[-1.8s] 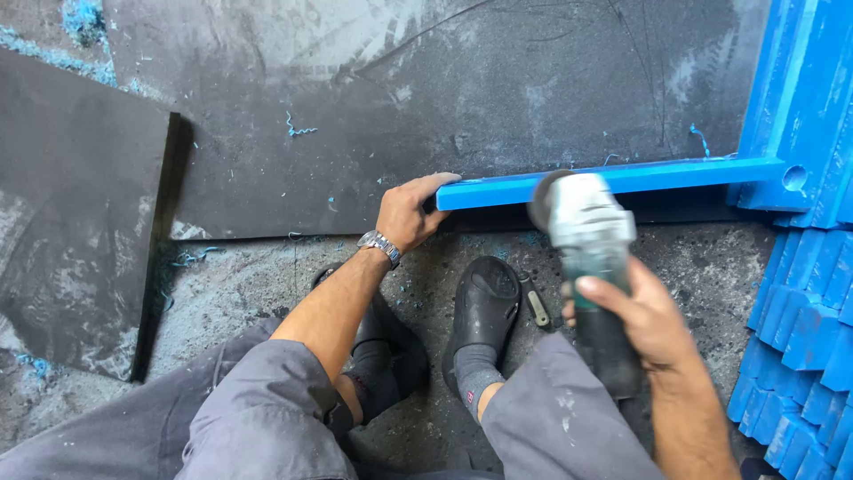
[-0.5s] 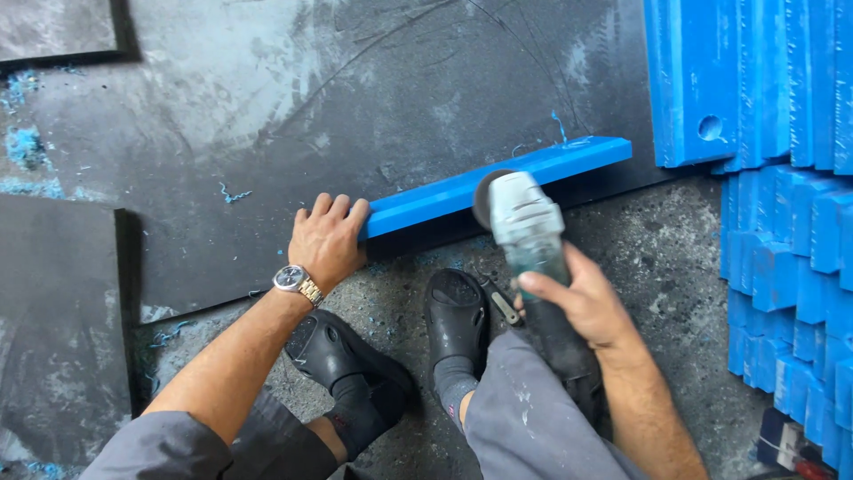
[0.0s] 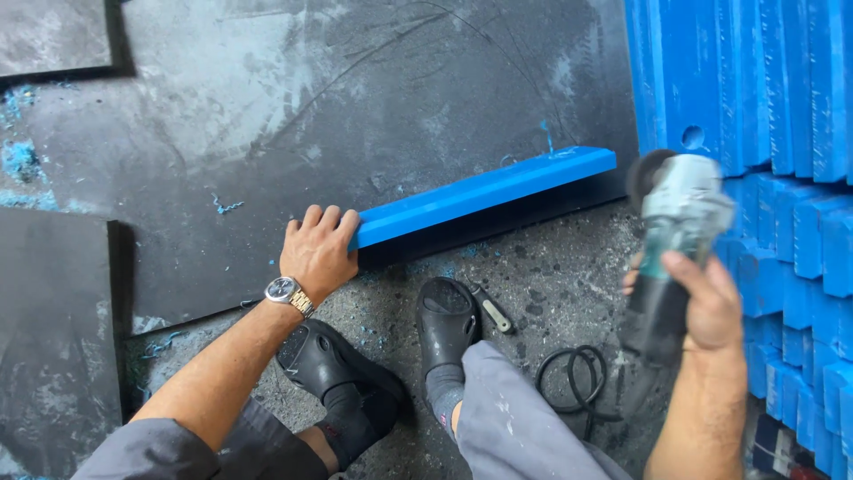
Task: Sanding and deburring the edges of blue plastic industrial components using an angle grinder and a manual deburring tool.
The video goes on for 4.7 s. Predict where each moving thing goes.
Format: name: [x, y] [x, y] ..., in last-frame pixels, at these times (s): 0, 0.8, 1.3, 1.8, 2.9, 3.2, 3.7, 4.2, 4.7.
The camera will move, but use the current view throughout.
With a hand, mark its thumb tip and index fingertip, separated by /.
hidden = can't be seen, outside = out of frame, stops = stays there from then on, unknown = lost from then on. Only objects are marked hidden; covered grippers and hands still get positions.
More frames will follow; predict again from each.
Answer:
angle grinder: [673, 247] [665, 230] [652, 267] [703, 336] [840, 450] [829, 443] [820, 446] [769, 437] [721, 420]
blue plastic plate with two holes: [482, 195] [476, 191] [473, 107] [839, 276] [739, 295] [732, 293] [727, 292] [718, 281] [706, 274]
left hand: [349, 245]/[351, 226] [345, 245]/[346, 221] [362, 199]/[343, 167] [788, 293]/outside [712, 350]/[809, 326] [702, 350]/[797, 333] [697, 337]/[803, 333] [696, 339]/[803, 335] [694, 335]/[786, 325]
right hand: [678, 253]/[661, 238] [668, 226]/[645, 223] [632, 293]/[616, 270] [668, 372]/[670, 324] outside/[786, 428] outside/[783, 421] outside/[771, 421] outside/[725, 425] outside/[672, 424]

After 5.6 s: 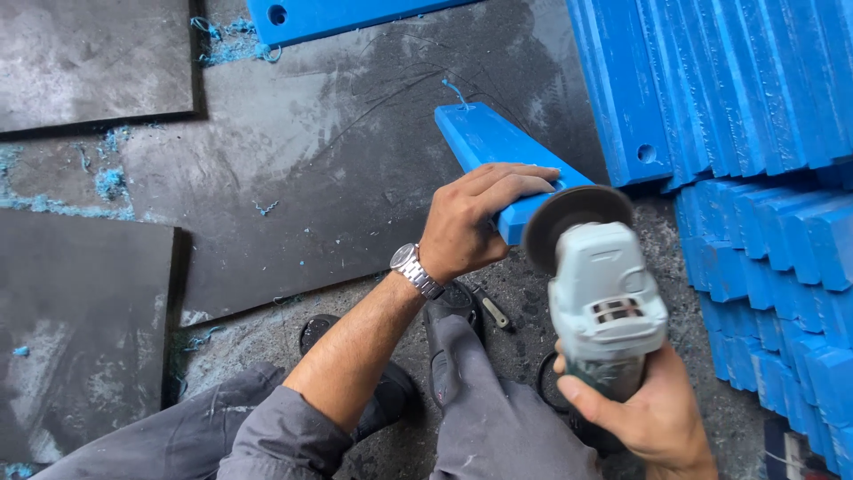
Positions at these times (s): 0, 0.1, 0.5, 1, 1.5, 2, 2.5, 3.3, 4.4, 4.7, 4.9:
angle grinder: [604, 320] [585, 325] [711, 337] [637, 356] [735, 335] [598, 278] [589, 263] [596, 261] [604, 272] stops
blue plastic plate with two holes: [507, 163] [515, 162] [522, 165] [544, 168] [523, 162] [361, 161] [366, 194] [375, 220] [368, 219] stops
manual deburring tool: [493, 311] [493, 311] [493, 311] [493, 311] [493, 311] [493, 311] [493, 311] [493, 311] [489, 196] [495, 198] [490, 212]
left hand: [533, 223]/[550, 187] [542, 229]/[551, 187] [528, 224]/[552, 191] [578, 238]/[589, 196] [534, 224]/[547, 189] [227, 191]/[248, 142] [288, 226]/[271, 223] [290, 233]/[263, 224] [393, 246]/[369, 190] stops
right hand: [568, 388]/[576, 335] [557, 392]/[576, 334] [667, 383]/[683, 324] [625, 443]/[628, 371] [730, 373]/[717, 317] [574, 317]/[622, 274] [565, 300]/[590, 262] [573, 287]/[611, 269] [482, 205]/[490, 196] [485, 207]/[495, 200] [479, 216]/[493, 214]

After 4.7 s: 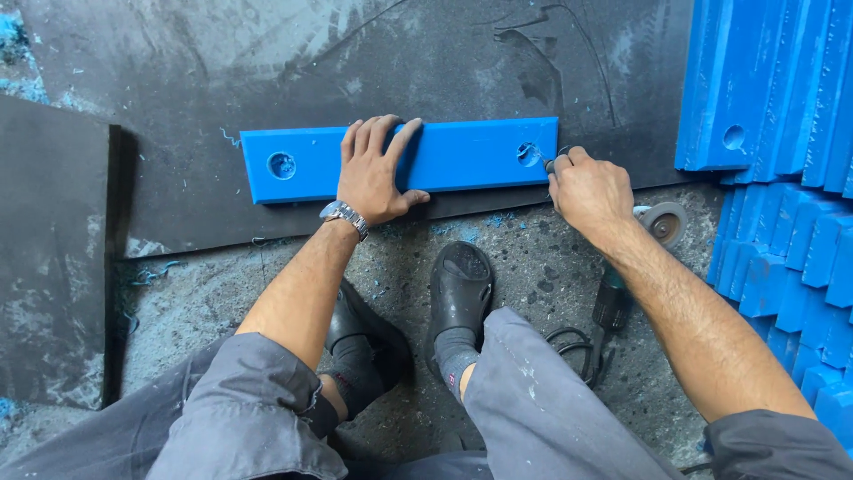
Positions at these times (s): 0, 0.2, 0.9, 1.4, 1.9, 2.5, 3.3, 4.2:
blue plastic plate with two holes: [403, 159] [399, 158] [410, 158] [419, 159] [528, 143] [487, 145] [477, 137] [485, 135]
manual deburring tool: [560, 167] [546, 181] [568, 139] [594, 152] [577, 198] [420, 161] [426, 161] [434, 135]
left hand: [426, 200]/[416, 120] [426, 201]/[417, 120] [432, 201]/[425, 120] [434, 205]/[435, 120] [523, 178]/[539, 115] [377, 201]/[351, 120] [388, 197]/[354, 116] [391, 194]/[358, 114]
right hand: [550, 179]/[563, 173] [537, 187]/[552, 188] [559, 145]/[570, 137] [601, 128]/[577, 145] [586, 179]/[564, 184] [409, 171]/[405, 155] [407, 169]/[430, 173] [417, 142]/[437, 138]

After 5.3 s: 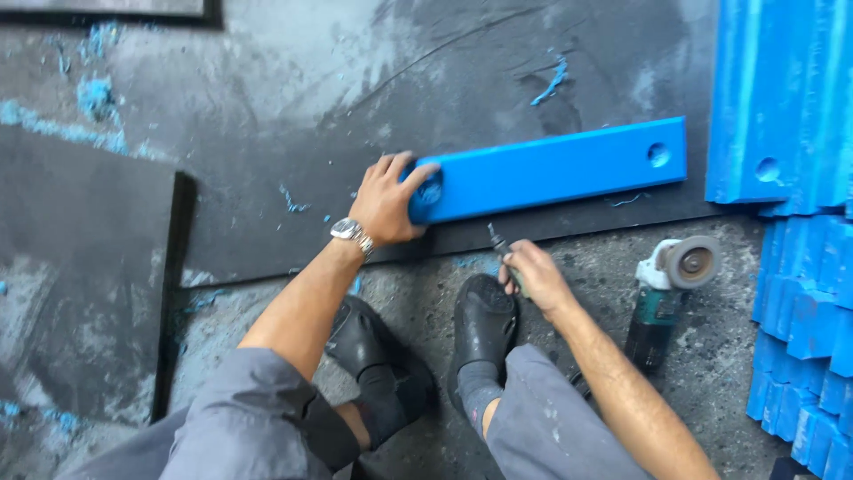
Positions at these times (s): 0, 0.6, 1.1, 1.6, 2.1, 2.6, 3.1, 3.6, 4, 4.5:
blue plastic plate with two holes: [546, 169] [525, 140] [515, 80] hidden hidden hidden hidden hidden hidden hidden
blue plastic plate with two holes: [762, 87] [762, 87] [762, 87] [762, 87] [733, 78] [618, 101] [392, 217] [443, 194] [452, 225] [450, 220]
manual deburring tool: [509, 261] [579, 246] [623, 111] [671, 112] [719, 185] [635, 215] [594, 276] [542, 292] [578, 270] [594, 205]
left hand: [421, 228]/[435, 165] [381, 164]/[391, 158] [347, 178]/[368, 75] [459, 143]/[457, 121] [463, 218]/[460, 207] [514, 228]/[514, 190] [419, 234]/[429, 214] [478, 201]/[477, 183] [471, 264]/[492, 196] [471, 259]/[480, 191]
right hand: [510, 256]/[504, 261] [577, 217]/[557, 226] [657, 38]/[645, 50] [658, 73]/[655, 92] [692, 194]/[735, 191] [600, 234]/[639, 211] [572, 275]/[591, 267] [535, 295]/[545, 280] [568, 273]/[578, 247] [589, 213]/[600, 206]

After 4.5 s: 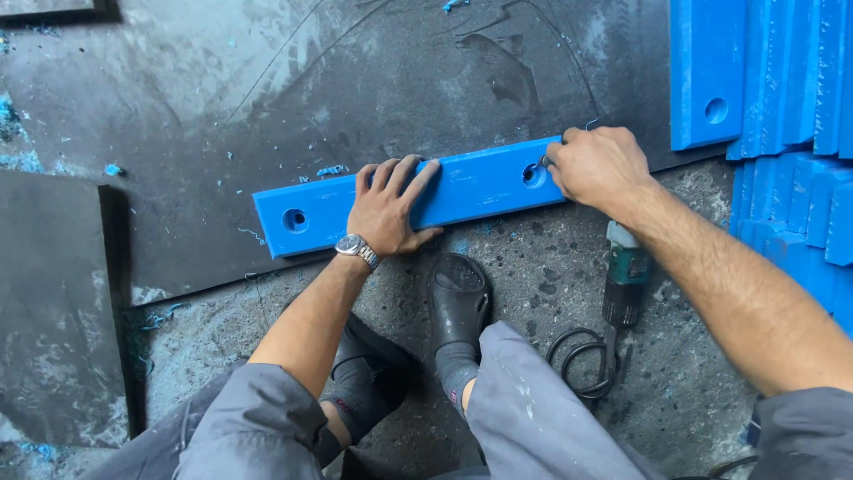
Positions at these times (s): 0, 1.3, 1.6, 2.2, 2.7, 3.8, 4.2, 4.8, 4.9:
blue plastic plate with two holes: [413, 196] [415, 198] [461, 176] [419, 181] [392, 196] [404, 186] [429, 184] [491, 179] [495, 178]
manual deburring tool: [556, 161] [574, 144] [581, 128] [375, 196] [367, 198] [389, 203] [502, 287] [514, 306] [514, 306]
left hand: [436, 233]/[434, 161] [439, 236]/[438, 161] [481, 209]/[479, 135] [342, 249]/[303, 173] [347, 246]/[302, 176] [352, 239]/[310, 170] [338, 187]/[330, 185] [442, 233]/[453, 155] [435, 228]/[451, 154]
right hand: [552, 170]/[563, 161] [569, 153]/[581, 143] [573, 136]/[575, 112] [377, 206]/[371, 191] [371, 208]/[380, 198] [391, 208]/[400, 198] [494, 286]/[504, 275] [607, 307]/[650, 311] [600, 298]/[651, 301]

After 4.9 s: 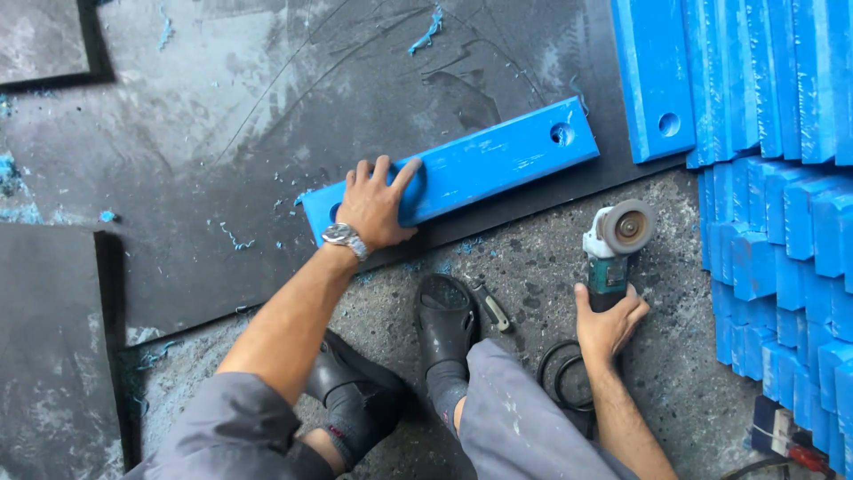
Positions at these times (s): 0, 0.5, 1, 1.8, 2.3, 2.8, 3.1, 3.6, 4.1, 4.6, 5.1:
angle grinder: [610, 263] [598, 258] [645, 216] [625, 201] [622, 199] [576, 200] [584, 207] [608, 206] [614, 214] [597, 221] [614, 224]
blue plastic plate with two holes: [450, 172] [426, 157] [412, 171] [415, 177] [414, 176] [415, 175] [414, 176] [414, 177] [413, 179] [411, 178] [491, 172]
left hand: [408, 229]/[415, 156] [373, 196]/[369, 168] [354, 197]/[352, 177] [358, 200]/[354, 183] [362, 202]/[356, 184] [350, 201]/[356, 184] [359, 202]/[359, 182] [364, 200]/[360, 181] [361, 201]/[355, 185] [361, 202]/[355, 182] [421, 195]/[428, 179]
right hand: [583, 287]/[633, 285] [588, 286]/[590, 273] [635, 244]/[626, 218] [606, 216]/[620, 196] [604, 215]/[619, 194] [553, 225]/[574, 194] [571, 227]/[593, 204] [591, 220]/[613, 203] [588, 230]/[605, 211] [569, 245]/[588, 221] [583, 255]/[620, 212]

